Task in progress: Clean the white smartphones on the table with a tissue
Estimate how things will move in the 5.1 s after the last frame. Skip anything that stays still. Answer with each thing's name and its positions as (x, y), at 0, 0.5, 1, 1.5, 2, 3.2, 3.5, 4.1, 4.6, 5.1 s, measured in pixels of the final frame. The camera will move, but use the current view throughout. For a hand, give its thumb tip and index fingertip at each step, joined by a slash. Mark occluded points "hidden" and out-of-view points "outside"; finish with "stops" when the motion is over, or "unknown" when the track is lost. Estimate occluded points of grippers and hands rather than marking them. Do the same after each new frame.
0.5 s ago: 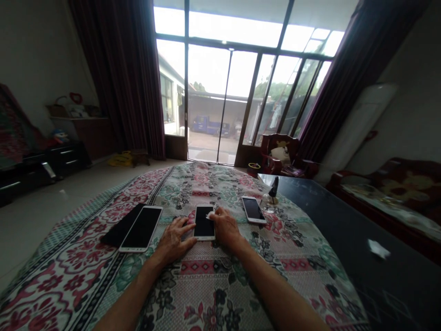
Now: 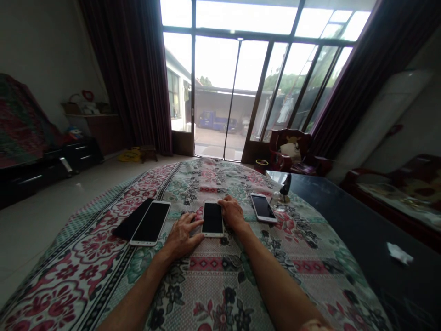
white smartphone: (213, 219) (213, 219) (213, 219) (213, 219) (213, 219) (212, 218) (212, 217) (212, 213) (213, 209) (212, 206)
white tissue: (214, 209) (211, 207) (213, 206) hidden hidden (221, 212) (222, 211) (218, 218) (222, 207) (222, 204)
left hand: (201, 234)/(203, 222) (198, 230)/(203, 222) (199, 231)/(203, 222) (199, 231)/(203, 221) (199, 231)/(204, 222) (200, 229)/(202, 220) (205, 231)/(202, 218) (207, 229)/(199, 214) (210, 225)/(200, 213) (215, 220)/(200, 212)
right hand: (222, 206)/(217, 206) (214, 210)/(208, 211) (218, 208)/(212, 208) (219, 205)/(212, 205) (223, 204)/(218, 205) (228, 216)/(221, 216) (229, 217)/(222, 214) (225, 222)/(218, 221) (227, 211)/(221, 209) (226, 209)/(221, 206)

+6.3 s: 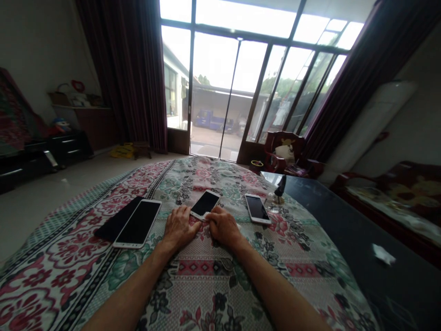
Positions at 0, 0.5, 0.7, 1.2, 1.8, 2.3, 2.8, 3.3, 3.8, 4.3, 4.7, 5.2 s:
white tissue: (207, 215) (204, 219) (209, 216) (208, 217) (206, 219) (202, 215) (203, 217) (203, 216) (198, 217) stops
left hand: (199, 221)/(192, 212) (193, 218)/(193, 212) (191, 217)/(194, 213) stops
right hand: (211, 221)/(205, 221) (210, 224)/(204, 225) (214, 218)/(207, 219) (213, 221)/(205, 222) (212, 223)/(205, 224) (205, 222)/(203, 223) (206, 222)/(204, 225) (206, 221)/(203, 224) (200, 224)/(197, 224) stops

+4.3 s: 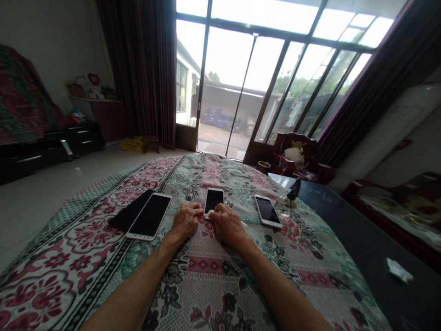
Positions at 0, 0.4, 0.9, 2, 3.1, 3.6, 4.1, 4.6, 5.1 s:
white tissue: (209, 214) (205, 214) (207, 215) (218, 200) (217, 215) (215, 219) (231, 214) (218, 211) (228, 213)
left hand: (196, 214)/(206, 215) (197, 215)/(206, 215) (200, 214)/(207, 208) (204, 220)/(215, 218) (200, 213)/(208, 207) (199, 196)/(203, 191) (193, 198)/(196, 193) stops
right hand: (212, 220)/(209, 221) (209, 221)/(204, 220) (210, 222)/(207, 222) (224, 202)/(218, 201) (222, 221)/(215, 222) (219, 225)/(215, 227) (237, 220)/(229, 219) (221, 216)/(217, 217) (234, 216)/(227, 219)

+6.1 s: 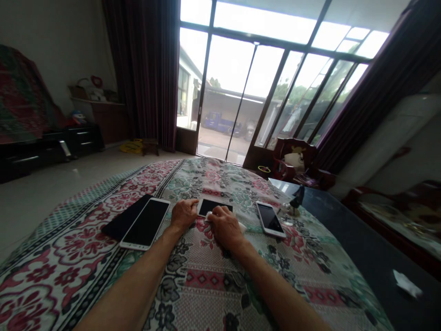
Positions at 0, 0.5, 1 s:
white tissue: (209, 215) (212, 216) (219, 218)
right hand: (211, 221)/(208, 222) (216, 221)/(211, 222) (222, 222)/(217, 223)

